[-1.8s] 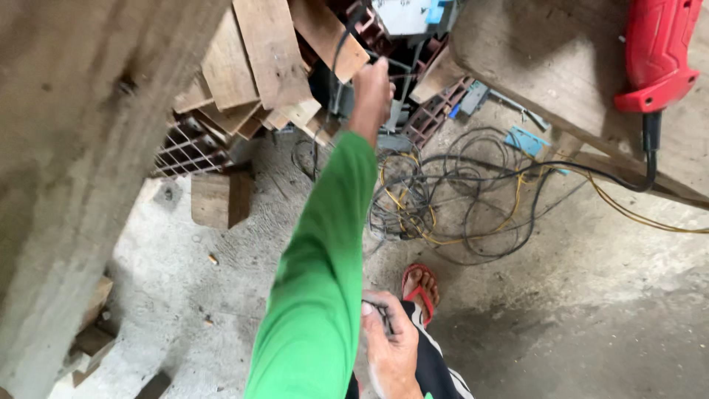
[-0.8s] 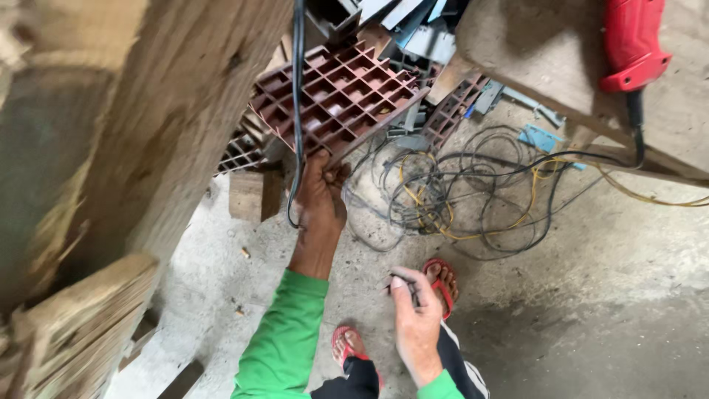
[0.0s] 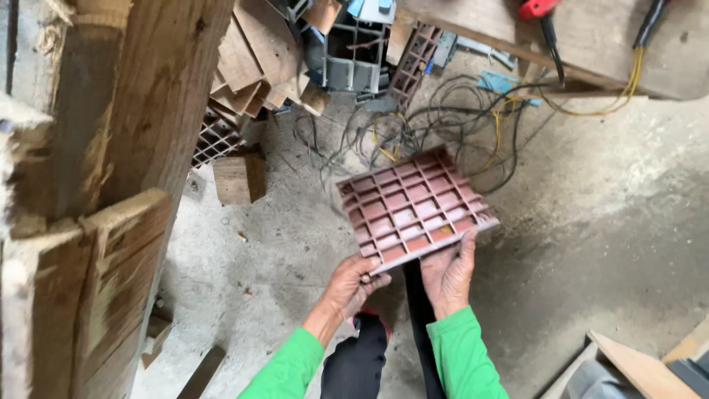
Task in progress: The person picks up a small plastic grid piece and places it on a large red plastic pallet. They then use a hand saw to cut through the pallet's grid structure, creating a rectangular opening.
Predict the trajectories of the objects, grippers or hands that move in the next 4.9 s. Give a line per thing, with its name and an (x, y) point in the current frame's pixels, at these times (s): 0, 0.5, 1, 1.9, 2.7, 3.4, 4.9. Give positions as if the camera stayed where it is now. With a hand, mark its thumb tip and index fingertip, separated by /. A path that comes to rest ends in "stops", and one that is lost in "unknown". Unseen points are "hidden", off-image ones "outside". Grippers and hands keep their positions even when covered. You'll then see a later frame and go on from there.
small brown plastic grid piece: (414, 208) (460, 229) outside outside outside outside outside
left hand: (376, 259)/(380, 257) (393, 298)/(379, 254) outside unknown
right hand: (472, 234)/(453, 210) (487, 272)/(478, 244) outside unknown

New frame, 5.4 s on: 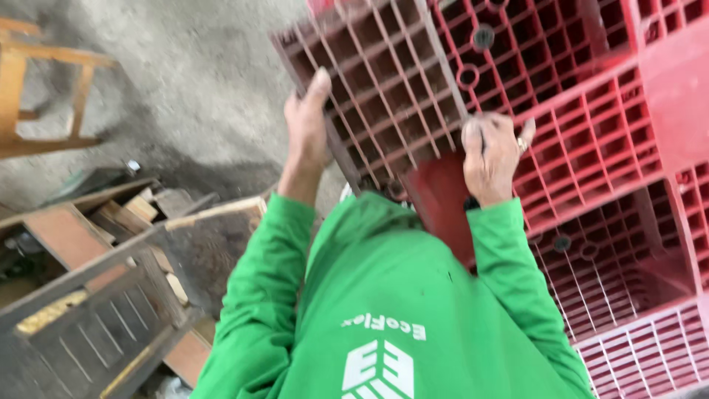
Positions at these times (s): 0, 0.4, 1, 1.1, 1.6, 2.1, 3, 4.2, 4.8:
small brown plastic grid piece: (374, 89) (369, 80) (373, 67) (395, 58) (579, 117) (627, 132) outside outside outside
left hand: (321, 77)/(309, 83) (345, 118)/(343, 111) (367, 132)/(354, 105) (383, 118)/(339, 67) (484, 221)/(529, 192) (515, 240)/(550, 192) (573, 189)/(619, 145) outside outside
right hand: (471, 128)/(465, 135) (458, 103)/(455, 102) (445, 106)/(443, 97) (443, 105)/(444, 87) (708, 213)/(661, 122) outside outside outside outside

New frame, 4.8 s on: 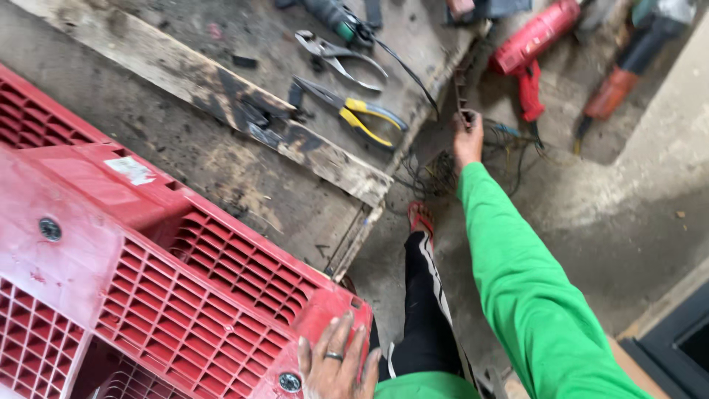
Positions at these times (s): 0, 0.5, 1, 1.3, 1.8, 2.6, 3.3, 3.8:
hand saw with dark blade and bright orange and black handle: hidden outside outside outside outside (269, 170) stops
hand saw with silver blade and pale orange and black handle: hidden outside outside outside outside outside (356, 40) (243, 230)
left hand: (376, 348)/(360, 324) (366, 351)/(357, 340) (354, 344)/(343, 333) (351, 346)/(339, 336) (349, 346)/(335, 333) (348, 342)/(334, 330) (337, 348)/(322, 330) (318, 353)/(312, 347)
right hand: (456, 111)/(461, 106) (506, 101)/(510, 85) outside outside (402, 78)/(398, 24) outside (409, 130)/(397, 89) (328, 267)/(303, 247)

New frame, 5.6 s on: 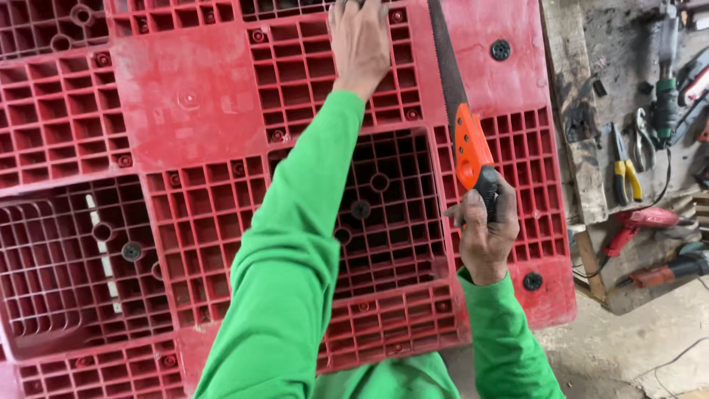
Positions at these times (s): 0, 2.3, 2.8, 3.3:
hand saw with dark blade and bright orange and black handle: (463, 116) (435, 85) (431, 87) (393, 34)
right hand: (477, 192)/(486, 168) (451, 134)/(459, 107) (437, 122)/(450, 91) (401, 74)/(419, 39)

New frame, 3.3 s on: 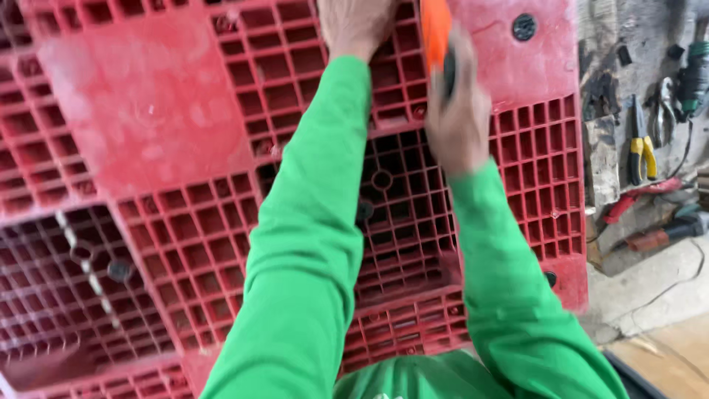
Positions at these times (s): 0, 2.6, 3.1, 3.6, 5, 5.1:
hand saw with dark blade and bright orange and black handle: (435, 24) (461, 62) (446, 25) (453, 73) (461, 0) (452, 2)
right hand: (447, 82)/(474, 38) (460, 101)/(485, 56) (446, 90)/(471, 50) (458, 135)/(477, 99) (467, 79)/(490, 35) (463, 85)/(486, 43)

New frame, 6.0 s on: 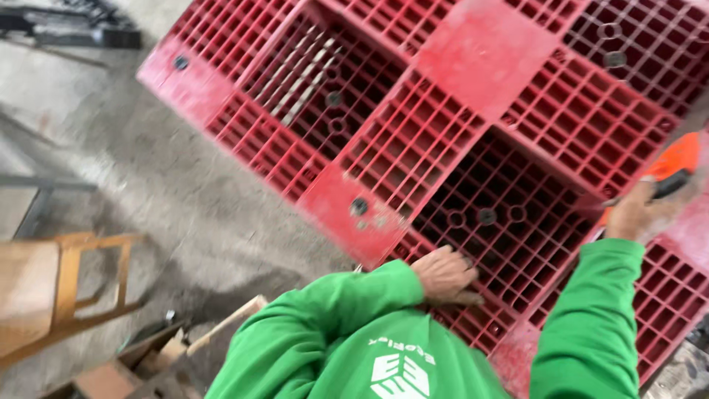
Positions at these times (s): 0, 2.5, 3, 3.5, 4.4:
hand saw with dark blade and bright orange and black handle: (678, 157) (616, 195) (617, 149) (606, 146) (621, 151)
left hand: (474, 305)/(462, 278) (582, 108)/(569, 107) unknown
right hand: (640, 179)/(690, 166) (615, 209)/(644, 189) (604, 200)/(630, 182) (594, 185)/(621, 169) (613, 195)/(638, 176)

